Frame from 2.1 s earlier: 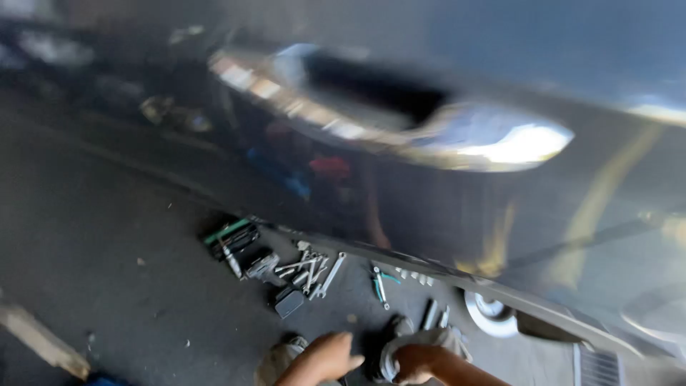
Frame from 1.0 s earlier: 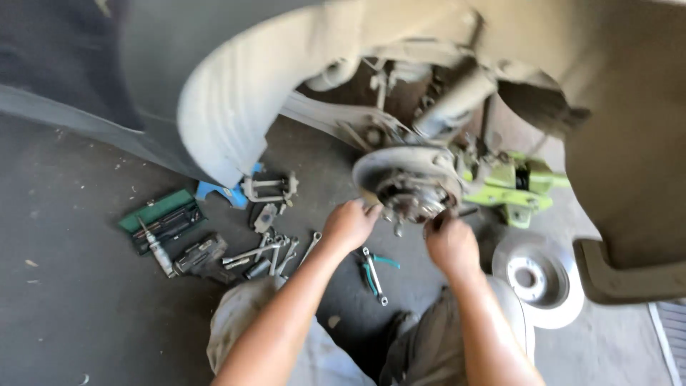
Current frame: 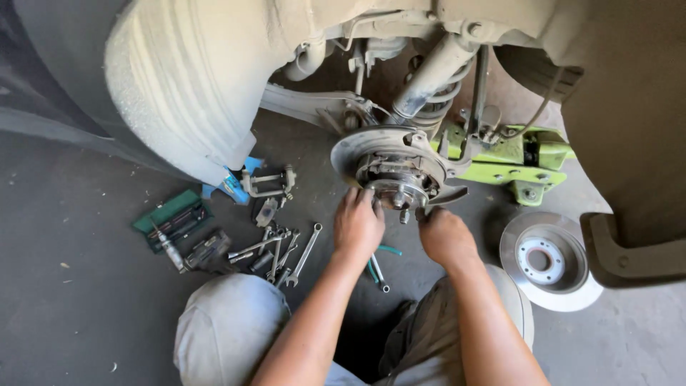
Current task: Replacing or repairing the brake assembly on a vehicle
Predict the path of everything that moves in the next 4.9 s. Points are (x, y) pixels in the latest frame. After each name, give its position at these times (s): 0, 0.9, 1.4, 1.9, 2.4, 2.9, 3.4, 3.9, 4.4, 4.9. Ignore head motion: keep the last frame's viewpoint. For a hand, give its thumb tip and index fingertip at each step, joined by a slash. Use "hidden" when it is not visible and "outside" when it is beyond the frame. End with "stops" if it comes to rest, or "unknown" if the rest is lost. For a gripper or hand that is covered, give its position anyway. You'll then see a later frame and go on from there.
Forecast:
left hand: (377, 205)/(373, 195) (382, 216)/(371, 216) (387, 247)/(379, 244) (375, 219)/(363, 216) (371, 246)/(366, 247) (392, 209)/(387, 206) (382, 211)/(376, 208) (379, 246)/(377, 246) (392, 199)/(389, 170) (407, 214)/(416, 192)
right hand: (425, 220)/(435, 229) (430, 243)/(435, 246) (373, 225)/(379, 221) (408, 223)/(409, 229) (375, 245)/(386, 252) (409, 212)/(421, 215) (392, 226)/(399, 213) (377, 236)/(381, 215) (416, 203)/(425, 184) (491, 319)/(490, 330)

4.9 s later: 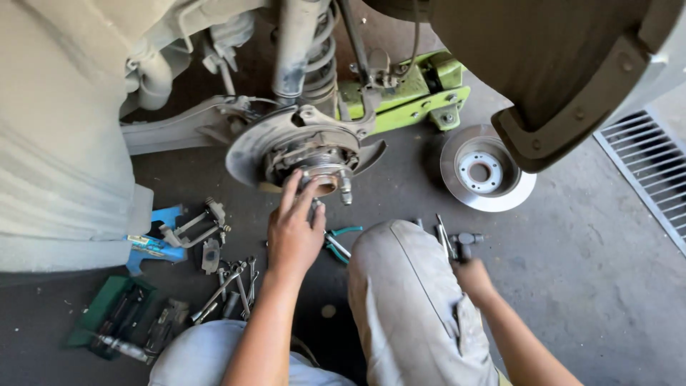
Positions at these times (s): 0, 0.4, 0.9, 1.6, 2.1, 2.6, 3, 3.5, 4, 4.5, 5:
steel brake rotor: (487, 168) (487, 168) (487, 168) (464, 185) (446, 171) (474, 183) (478, 209) (433, 216) (412, 209) (394, 226) (305, 283)
left hand: (321, 210)/(319, 186) (319, 206)/(320, 193) (315, 210)/(316, 188) (258, 247)/(251, 232) (273, 245)/(269, 230) (292, 227)/(288, 214) (375, 216)/(373, 211) (393, 224)/(393, 216) (392, 224)/(381, 224) (394, 235)/(380, 244) (293, 268)/(293, 288)
right hand: (451, 265)/(454, 275) (437, 299)/(437, 297) (467, 251)/(463, 250) (482, 199)/(478, 207) (468, 173)/(464, 176) (489, 178)/(482, 183) (466, 221)/(472, 224) (426, 232)/(431, 234) (472, 246)/(472, 254) (509, 198)/(501, 198) (315, 245)/(313, 225)

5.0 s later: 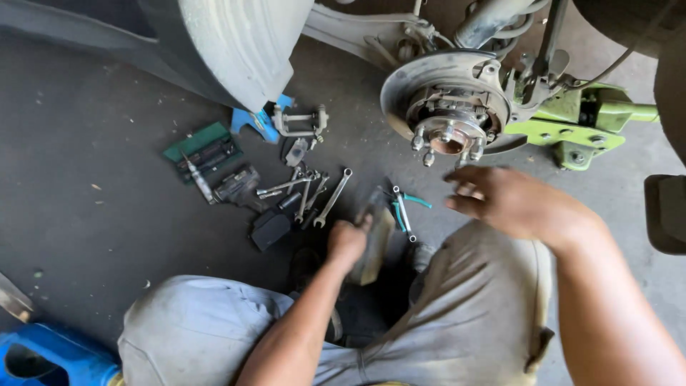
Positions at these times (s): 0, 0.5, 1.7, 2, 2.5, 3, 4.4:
steel brake rotor: (372, 238) (322, 204) (332, 190) (328, 186) stops
offset ring wrench: (404, 213) (398, 224) (390, 218) (355, 210) (352, 211) (364, 221) (279, 194)
left hand: (368, 219)/(356, 237) (307, 186)/(307, 205) (315, 177)/(316, 188) stops
right hand: (452, 202)/(447, 184) (387, 205)/(393, 205) (389, 211)/(391, 218) (375, 205)/(373, 209) (377, 207)/(376, 211) (390, 210)/(393, 212) (370, 201)/(373, 207)

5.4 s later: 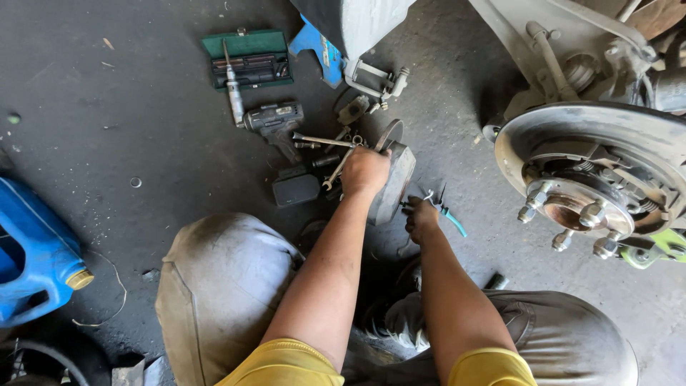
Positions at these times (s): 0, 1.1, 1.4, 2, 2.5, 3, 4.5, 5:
steel brake rotor: (392, 174) (392, 173) (391, 175) (390, 175) (391, 174) (394, 175) (371, 209) (406, 169)
offset ring wrench: (414, 225) (414, 225) (414, 225) (414, 225) (414, 225) (415, 170) (369, 144) (408, 127)
left hand: (387, 156)/(371, 163) (387, 156)/(370, 163) (384, 154)/(366, 160) (381, 154)/(367, 161) (382, 154)/(366, 161) (390, 161)/(383, 168) (409, 174)/(404, 174) (404, 171)/(398, 176)
right hand: (409, 200)/(409, 204) (405, 196)/(404, 208) (405, 198)/(404, 206) (402, 201)/(404, 202) (406, 205)/(411, 200) (431, 155)/(431, 160) (352, 162)/(354, 157) (419, 126)/(422, 121)

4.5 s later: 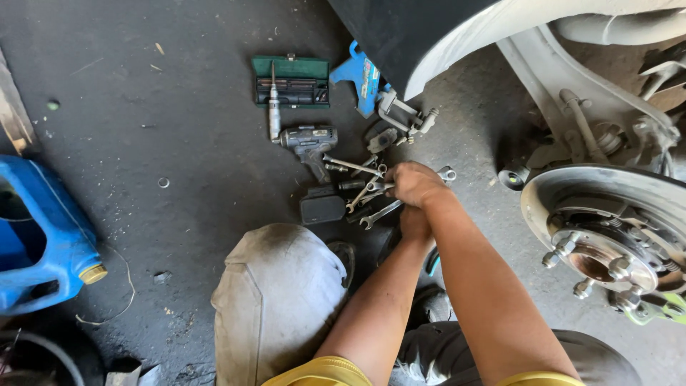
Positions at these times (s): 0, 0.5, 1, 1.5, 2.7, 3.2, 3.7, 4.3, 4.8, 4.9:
steel brake rotor: (394, 238) (431, 205) (429, 217) (415, 233) (412, 228) (406, 231) (405, 230) (404, 233) (402, 231) (405, 228)
offset ring wrench: (427, 180) (473, 169) (407, 295) (394, 288) (444, 294) stops
chrome lug nut: hidden hidden hidden hidden (617, 285) (617, 285) (617, 285) (617, 285) (599, 278) (602, 274)
left hand: (436, 210)/(429, 209) (430, 207)/(422, 210) (427, 213)/(415, 215) (417, 211)/(395, 213) (415, 204)/(389, 205) (412, 200)/(387, 201) stops
right hand: (387, 192)/(388, 187) (458, 168)/(461, 165) (413, 280)/(416, 281) (407, 265)/(406, 271) (607, 285)/(587, 275) (607, 280)/(613, 287) (623, 290)/(604, 285) (630, 291)/(614, 288) (608, 281)/(605, 279) (612, 279)/(601, 277)

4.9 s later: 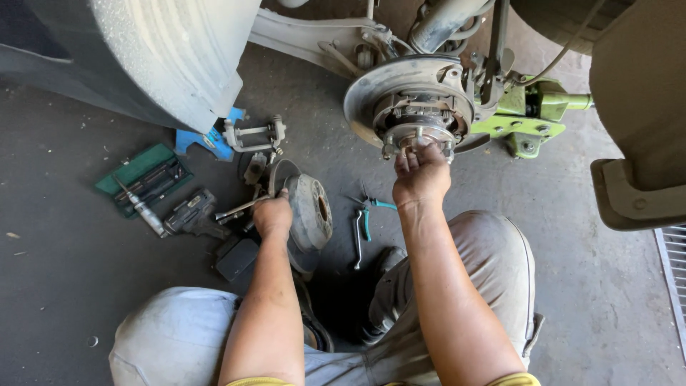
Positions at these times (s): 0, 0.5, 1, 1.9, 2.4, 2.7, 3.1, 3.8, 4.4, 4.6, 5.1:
chrome lug nut: (419, 145) (420, 148) (420, 149) (417, 149) (420, 150) (421, 149) (418, 152) (420, 153) (419, 148) (417, 152) (405, 168)
right hand: (426, 144)/(429, 146) (435, 146)/(418, 148) (425, 145)/(432, 149) (428, 149)/(415, 151) (428, 145)/(430, 150) (428, 143)/(426, 149) (432, 145)/(424, 150) (435, 142)/(426, 147) (425, 142)/(432, 146) (429, 146)/(416, 146) (420, 153)/(409, 156)

